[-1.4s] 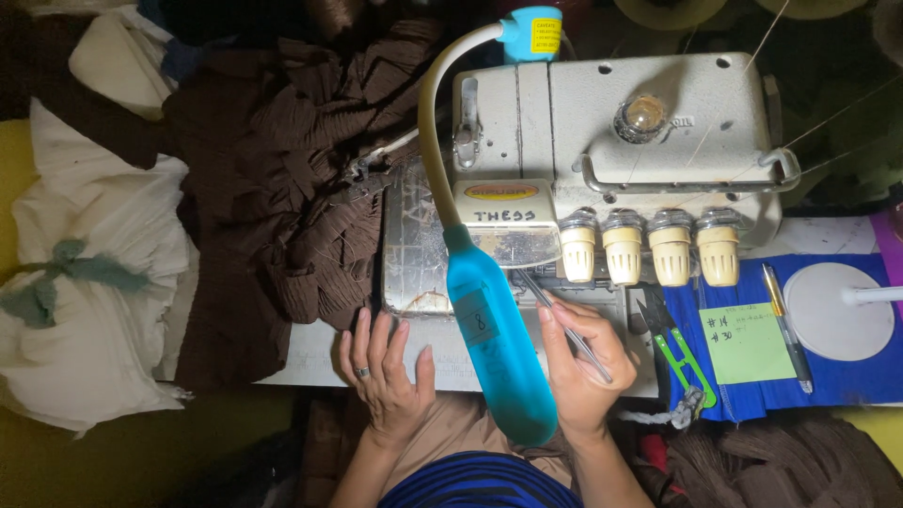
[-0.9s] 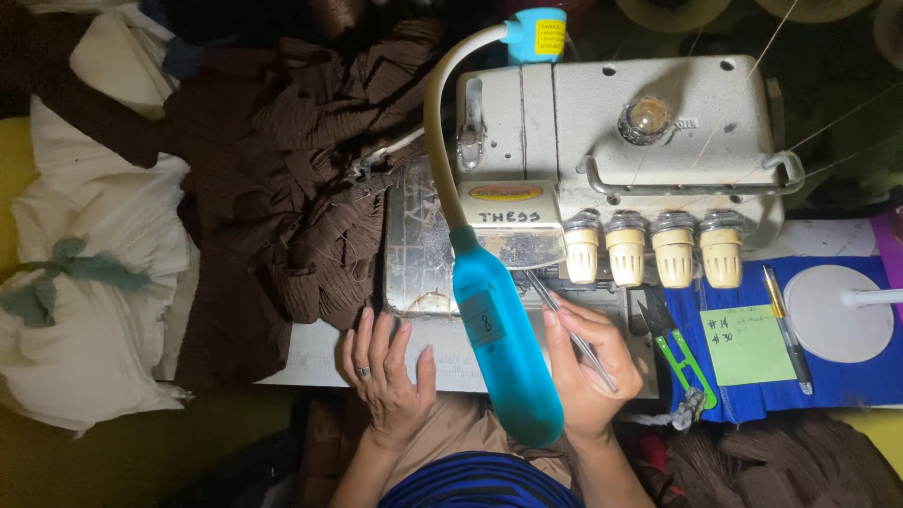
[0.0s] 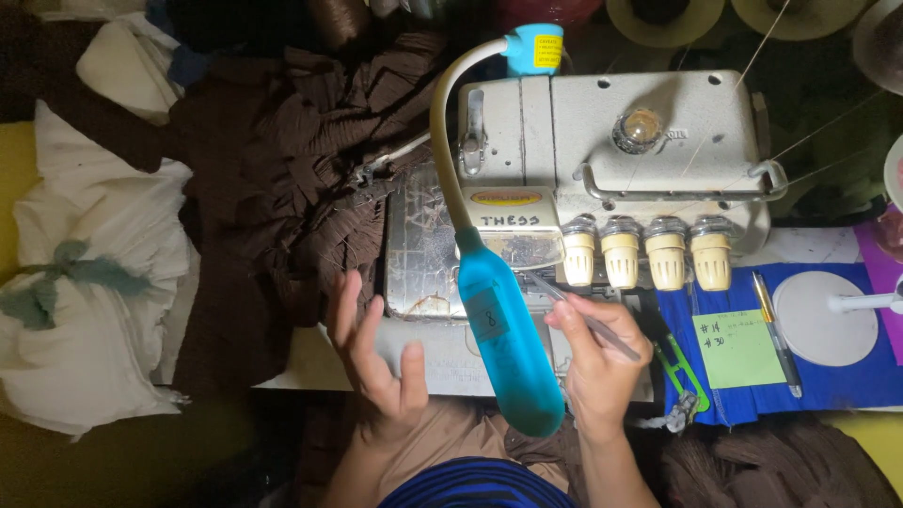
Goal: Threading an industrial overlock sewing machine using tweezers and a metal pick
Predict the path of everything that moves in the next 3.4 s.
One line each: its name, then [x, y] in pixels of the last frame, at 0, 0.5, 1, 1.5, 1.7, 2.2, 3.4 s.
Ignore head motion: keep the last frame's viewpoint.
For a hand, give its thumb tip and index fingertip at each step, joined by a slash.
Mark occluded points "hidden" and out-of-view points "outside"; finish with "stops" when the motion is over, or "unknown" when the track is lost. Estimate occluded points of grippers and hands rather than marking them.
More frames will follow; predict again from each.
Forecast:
metal tweezers: [586, 317] [631, 408] [507, 340] [621, 399] [647, 389] [592, 338] [592, 302]
shiny metal cloth plate of the sewing machine: [425, 253] [425, 253] [430, 251] [405, 260] stops
brown ribbed fabric: [289, 205] [289, 205] [289, 205] [268, 190] [285, 194] stops
left hand: [408, 344]/[378, 299] [361, 286]/[343, 240] [352, 264]/[344, 222] [273, 193]/[255, 176] [442, 238]/[431, 211] [448, 201]/[456, 195] [476, 258]/[469, 264]
right hand: [562, 306]/[570, 301] [607, 381]/[585, 367] [488, 338]/[499, 302] [565, 357]/[575, 332] [670, 398]/[630, 353] [572, 327]/[580, 324] [577, 292]/[574, 294]

